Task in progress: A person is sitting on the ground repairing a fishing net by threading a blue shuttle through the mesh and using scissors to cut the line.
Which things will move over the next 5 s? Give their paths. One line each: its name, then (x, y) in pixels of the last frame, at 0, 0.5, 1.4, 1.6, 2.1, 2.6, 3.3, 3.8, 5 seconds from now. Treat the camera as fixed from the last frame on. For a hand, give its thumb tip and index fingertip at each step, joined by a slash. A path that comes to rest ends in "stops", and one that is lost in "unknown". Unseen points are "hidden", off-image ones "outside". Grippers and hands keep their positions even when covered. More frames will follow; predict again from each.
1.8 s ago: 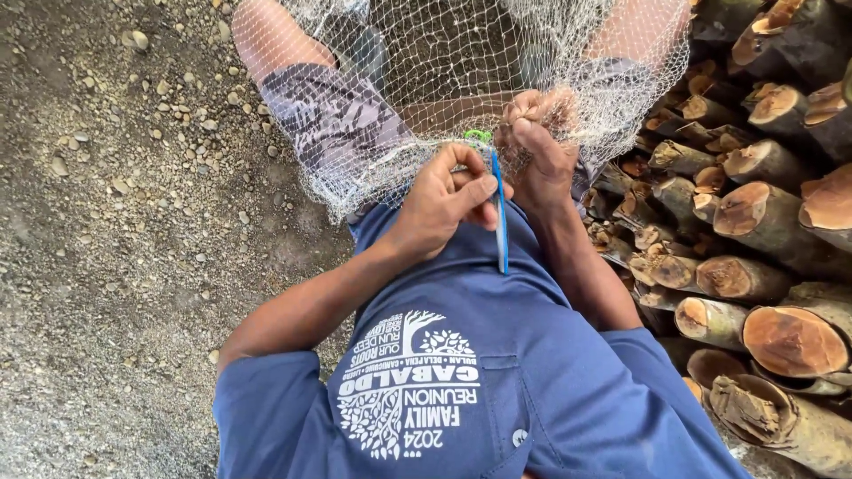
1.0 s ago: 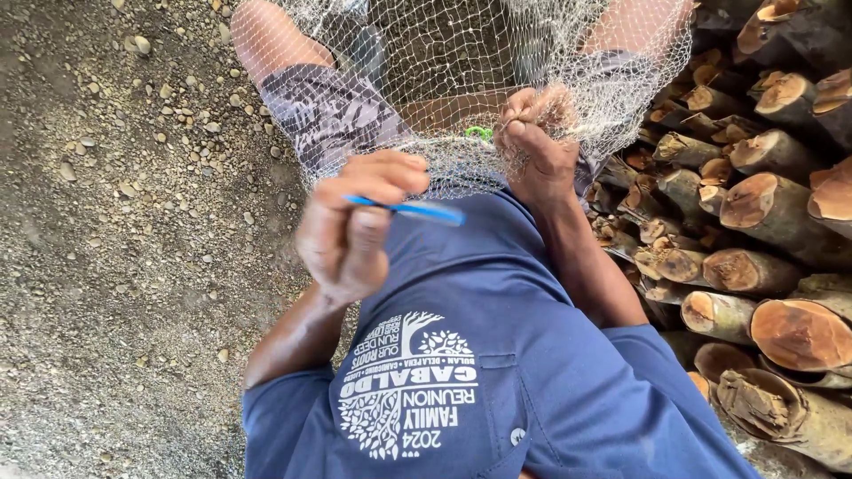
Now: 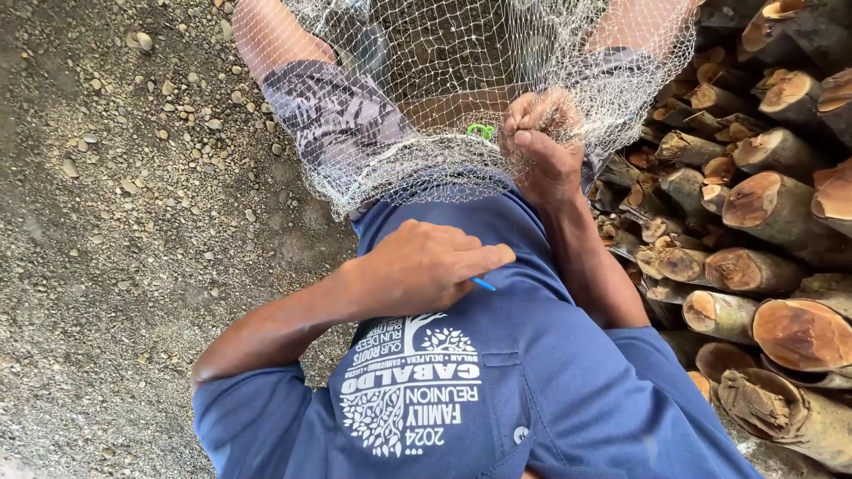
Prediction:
blue netting shuttle: (479, 282) (322, 163) (439, 93) (424, 130) (445, 118) (480, 116) (555, 44) (572, 40) (464, 55)
white fishing net: (482, 93) (482, 92) (477, 90) (477, 87) (481, 76) (479, 66) (560, 87) (498, 117) (487, 94)
left hand: (470, 275)/(502, 258) (369, 150)/(396, 142) (419, 107)/(440, 78) (469, 130)/(472, 116) (485, 119)/(486, 100) (528, 141)/(537, 98) (550, 78)/(580, 43) (545, 29)/(559, 35) (475, 38)/(487, 25)
right hand: (517, 136)/(511, 128) (515, 140)/(512, 135) (546, 114)/(540, 112) (543, 113)/(534, 104) (541, 114)/(528, 103) (533, 118)/(512, 108) (525, 123)/(528, 119) (511, 122)/(524, 110) (508, 126)/(522, 118)

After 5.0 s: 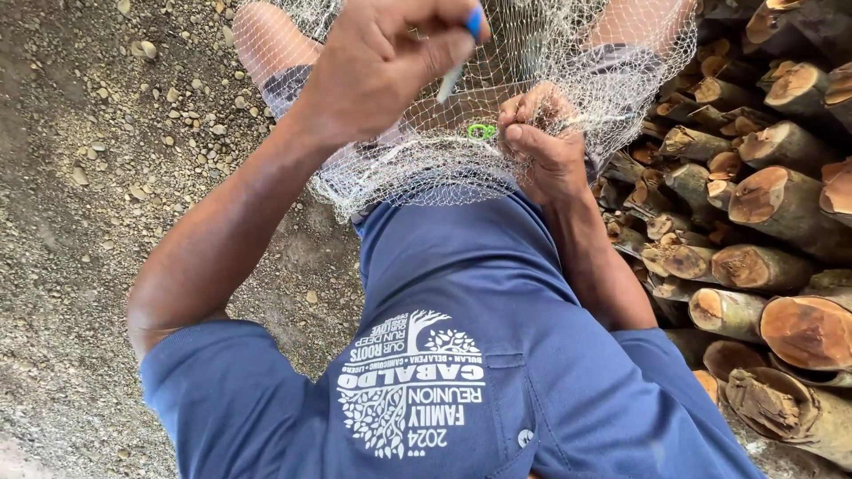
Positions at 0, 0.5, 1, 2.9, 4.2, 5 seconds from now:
blue netting shuttle: (459, 60) hidden hidden (607, 315) (701, 335) (669, 258)
right hand: (508, 128)/(522, 119) (506, 129)/(509, 121) (501, 129)/(517, 115) (497, 119)/(506, 106) (524, 146)/(521, 140) (537, 121)/(519, 129)

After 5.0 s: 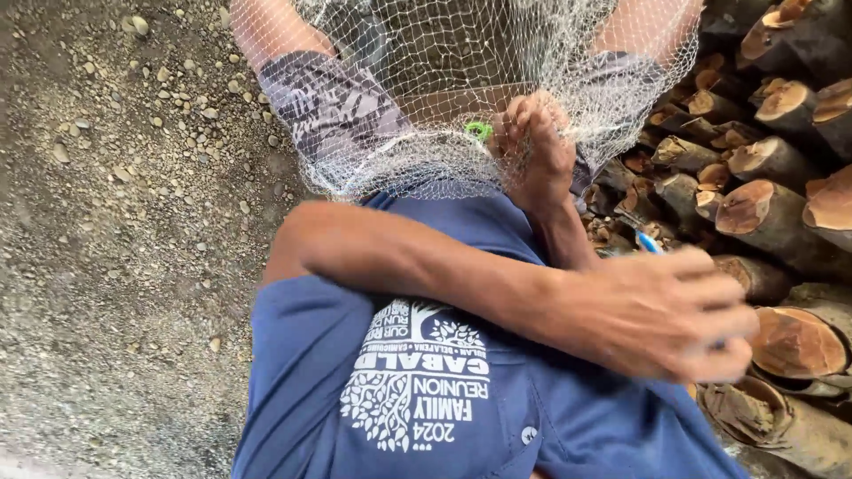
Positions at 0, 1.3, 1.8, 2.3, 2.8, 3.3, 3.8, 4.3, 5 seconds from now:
blue netting shuttle: (659, 255) (456, 115) (455, 114) (481, 113) (536, 181) (421, 196) (457, 233) (476, 245) (501, 265)
white fishing net: (482, 89) (487, 76) (489, 76) (489, 65) (487, 82) (488, 92) (486, 92) stops
left hand: (723, 337)/(721, 336) (482, 115)/(486, 105) (480, 114)/(485, 102) (512, 130)/(511, 94) (549, 215)/(562, 208) (448, 193)/(454, 160) (469, 237)/(493, 216) (474, 248)/(499, 229) (504, 253)/(519, 252)
right hand: (536, 113)/(518, 122) (537, 104)/(516, 109) (537, 101)/(520, 110) (530, 109)/(511, 105) (519, 113)/(509, 113) (507, 139)/(510, 126) (516, 133)/(509, 126) (508, 142)/(504, 133) (497, 132)/(486, 132)

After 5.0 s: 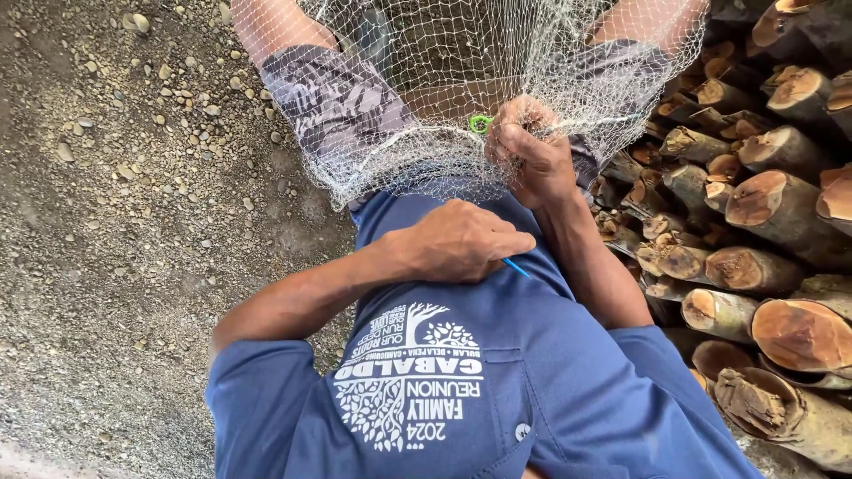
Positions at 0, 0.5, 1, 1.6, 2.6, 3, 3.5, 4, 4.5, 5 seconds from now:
blue netting shuttle: (507, 262) (489, 249) (497, 262) (470, 146) (504, 118) (486, 124) (283, 110) (178, 69) (195, 61) (373, 203)
white fishing net: (485, 87) (485, 87) (486, 87) (491, 88) (485, 65) (504, 73) (492, 89) stops
left hand: (509, 250)/(526, 249) (502, 238)/(533, 219) (527, 248)/(554, 224) (486, 149)/(503, 120) (540, 132)/(549, 87) (485, 141)/(508, 120) (248, 125)/(228, 92) (60, 88)/(93, 43) (74, 35)/(130, 42) (326, 165)/(311, 149)
right hand: (502, 128)/(490, 127) (547, 110)/(540, 112) (525, 134)/(535, 113) (568, 100)/(541, 113) (543, 103)/(514, 94) (538, 107)/(522, 108) (515, 122)/(506, 122) (521, 125)/(510, 123) (508, 128)/(509, 119) (522, 112)/(524, 116)

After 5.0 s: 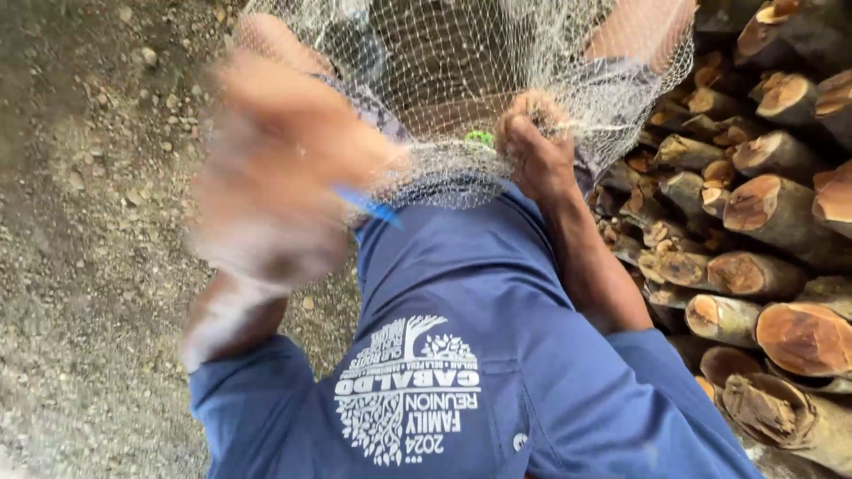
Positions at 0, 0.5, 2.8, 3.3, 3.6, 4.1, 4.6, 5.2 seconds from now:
blue netting shuttle: (359, 201) (500, 334) (561, 361) stops
green-handled scissors: (479, 137) (479, 137) hidden hidden (511, 169) (492, 181) (476, 197) (458, 101)
white fishing net: (486, 93) (480, 89) (487, 65) (485, 64) (484, 62) (481, 58) stops
left hand: (317, 168)/(302, 153) (512, 398)/(530, 406) (500, 150)/(505, 146) (507, 138)/(518, 136) (510, 186)/(508, 184) (476, 200)/(474, 204) (448, 238)/(476, 217) (441, 132)/(446, 80)
right hand: (514, 114)/(517, 118) (531, 93)/(524, 100) (548, 61)/(541, 66) (551, 62)/(544, 66) (556, 59)/(545, 62) (558, 65)/(552, 71) (531, 81)/(548, 66) (534, 88)/(529, 83)

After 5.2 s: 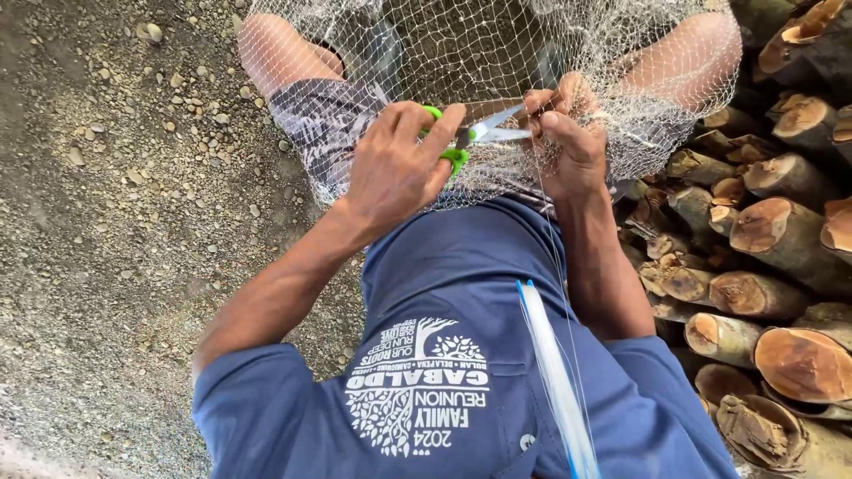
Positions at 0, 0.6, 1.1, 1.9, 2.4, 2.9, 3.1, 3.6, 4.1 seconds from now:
green-handled scissors: (471, 134) (475, 125) (472, 128) (486, 151) (484, 134) (484, 134) (484, 134) (482, 135) (466, 147)
left hand: (450, 154)/(459, 106) (454, 141)/(470, 100) (460, 163)/(471, 108) (465, 181)/(485, 134) (468, 135)/(478, 103) (461, 143)/(477, 107) (460, 140)/(478, 110) (468, 142)/(476, 108) (457, 174)/(460, 125)
right hand: (545, 117)/(540, 112) (539, 127)/(540, 122) (547, 110)/(540, 85) (546, 123)/(543, 102) (537, 143)/(531, 127) (533, 144)/(530, 123) (538, 155)/(533, 146) (532, 157)/(530, 149) (535, 130)/(526, 104)

